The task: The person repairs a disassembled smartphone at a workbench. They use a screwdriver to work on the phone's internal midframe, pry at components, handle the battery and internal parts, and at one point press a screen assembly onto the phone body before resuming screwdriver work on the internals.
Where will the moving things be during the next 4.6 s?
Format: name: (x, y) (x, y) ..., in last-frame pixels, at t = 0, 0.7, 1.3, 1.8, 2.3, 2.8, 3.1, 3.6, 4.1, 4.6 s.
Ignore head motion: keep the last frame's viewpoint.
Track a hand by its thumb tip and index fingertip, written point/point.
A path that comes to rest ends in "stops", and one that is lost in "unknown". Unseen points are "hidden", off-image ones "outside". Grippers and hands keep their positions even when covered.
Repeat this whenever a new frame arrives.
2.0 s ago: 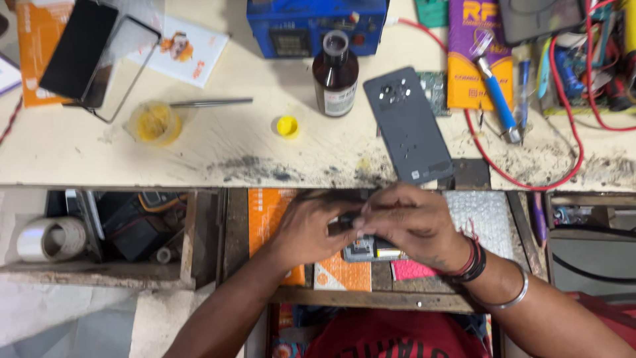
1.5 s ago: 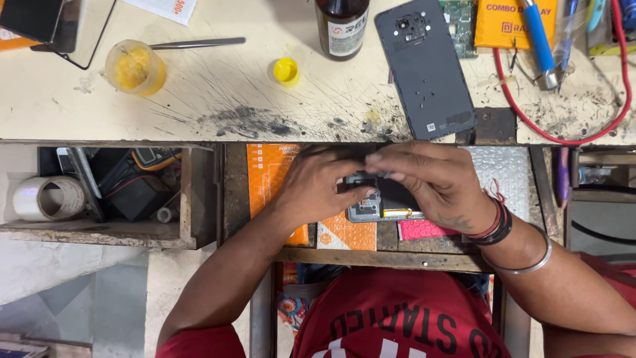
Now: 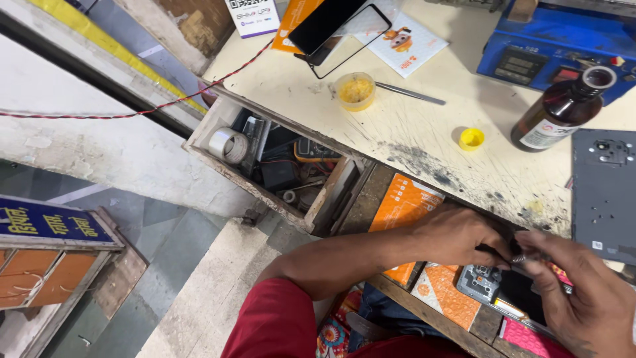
silver precision screwdriver: (521, 259) (517, 268) (536, 272) (542, 275) (531, 281) (520, 281) (506, 276) (501, 280) (496, 275) hidden
left hand: (498, 271)/(506, 261) (492, 276)/(498, 264) (496, 286)/(502, 269) (493, 272)/(509, 264) (490, 270)/(514, 264) (491, 270)/(516, 265) (486, 266)/(508, 264) (482, 266)/(499, 264) (485, 267)/(499, 264) (476, 263)/(500, 265)
right hand: (527, 260)/(538, 239) (525, 276)/(531, 253) (535, 272)/(548, 251) (543, 277)/(563, 259) (530, 287)/(555, 269) (522, 286)/(533, 274) (507, 292)/(510, 278) (508, 288)/(507, 281) (509, 288)/(503, 278) (511, 294)/(503, 285)

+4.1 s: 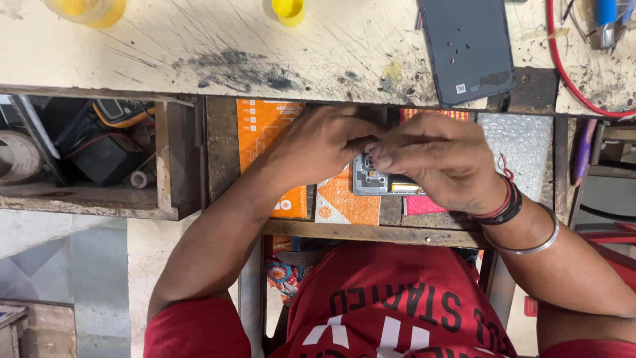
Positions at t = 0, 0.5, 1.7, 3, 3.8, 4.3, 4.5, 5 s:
left hand: (370, 147)/(381, 136) (361, 147)/(382, 137) (422, 254)/(438, 235) unknown
right hand: (390, 168)/(381, 162) (394, 173)/(382, 171) (393, 171)/(382, 147) (383, 168)/(378, 149) (384, 167)/(376, 149) (387, 170)/(372, 163) (395, 164)/(378, 152) (396, 167)/(383, 152)

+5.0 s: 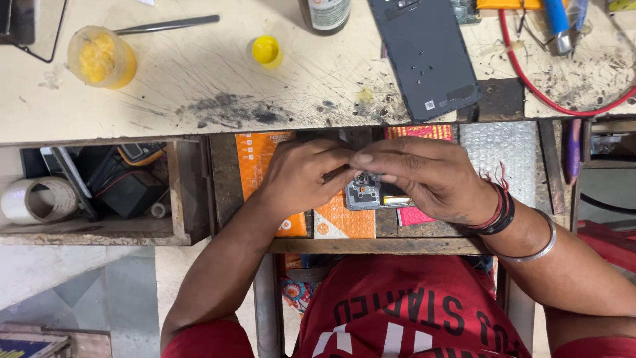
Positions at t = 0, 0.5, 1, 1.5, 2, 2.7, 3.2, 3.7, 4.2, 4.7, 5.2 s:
silver precision screwdriver: hidden hidden (391, 157) (388, 170) (369, 183) hidden hidden hidden hidden (365, 187) (377, 182)
right hand: (384, 180)/(367, 168) (385, 177)/(372, 162) (400, 155)/(398, 126) (395, 169)/(397, 144) (381, 185)/(374, 172) (374, 202)/(351, 208) (373, 208)/(363, 206) (378, 202)/(363, 203) (382, 203)/(368, 198) (377, 193)/(366, 182) (375, 190)/(362, 171)

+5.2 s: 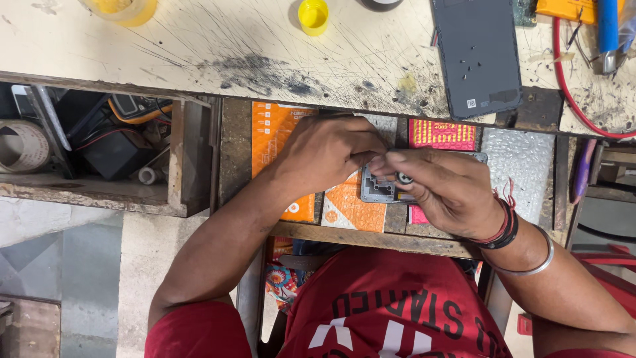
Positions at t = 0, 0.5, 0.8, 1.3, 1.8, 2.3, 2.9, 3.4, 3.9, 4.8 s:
silver precision screwdriver: (402, 177) (402, 166) (431, 146) (437, 138) (411, 142) (398, 144) (380, 146) (387, 145) (394, 144) (428, 134)
left hand: (375, 159)/(382, 152) (378, 159)/(383, 147) (381, 149)/(384, 140) (376, 144)/(381, 135) (368, 146)/(366, 139) (367, 146)/(369, 141) (365, 147)/(366, 139) (367, 148)/(370, 141) (368, 147)/(366, 140) (372, 153)/(373, 140)
right hand: (397, 185)/(391, 163) (412, 167)/(418, 141) (441, 147)/(466, 121) (449, 138)/(483, 118) (413, 141)/(427, 122) (387, 161)/(387, 146) (387, 156)/(383, 136) (392, 157)/(389, 138) (400, 144)/(405, 123) (445, 134)/(467, 111)

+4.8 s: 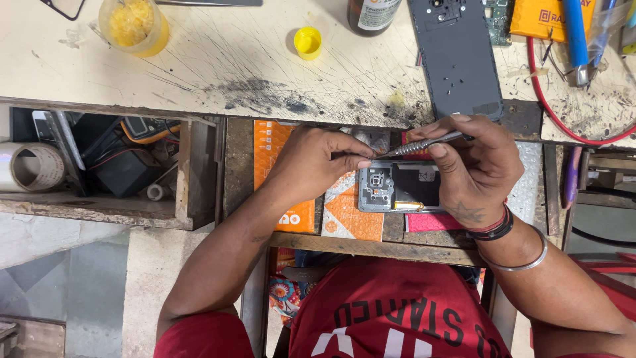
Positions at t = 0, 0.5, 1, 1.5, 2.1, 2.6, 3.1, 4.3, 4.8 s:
silver precision screwdriver: (419, 146) (420, 148) (517, 123) (565, 108) (474, 154) (402, 199) (392, 204) hidden hidden
left hand: (368, 165)/(369, 153) (366, 163)/(366, 154) (406, 127)/(407, 117) (437, 61)/(468, 50) (385, 160)/(394, 151) (381, 171)/(379, 152) stops
right hand: (436, 145)/(454, 124) (435, 150)/(454, 127) (539, 129)/(590, 119) (571, 112)/(624, 107) (477, 157)/(519, 128) (408, 199)/(414, 179) (400, 207)/(403, 193) (390, 244)/(376, 249) (391, 240)/(375, 248)

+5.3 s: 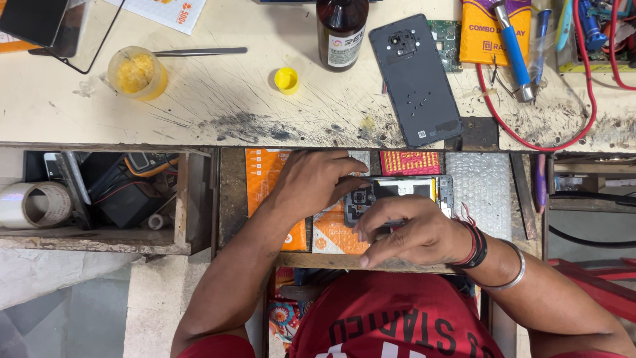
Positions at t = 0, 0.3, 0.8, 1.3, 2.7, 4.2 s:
right hand: (376, 250)/(364, 258) (378, 255)/(365, 260) (377, 237)/(361, 247) (379, 250)/(367, 256) (392, 216)/(382, 198) (387, 211)/(384, 198)

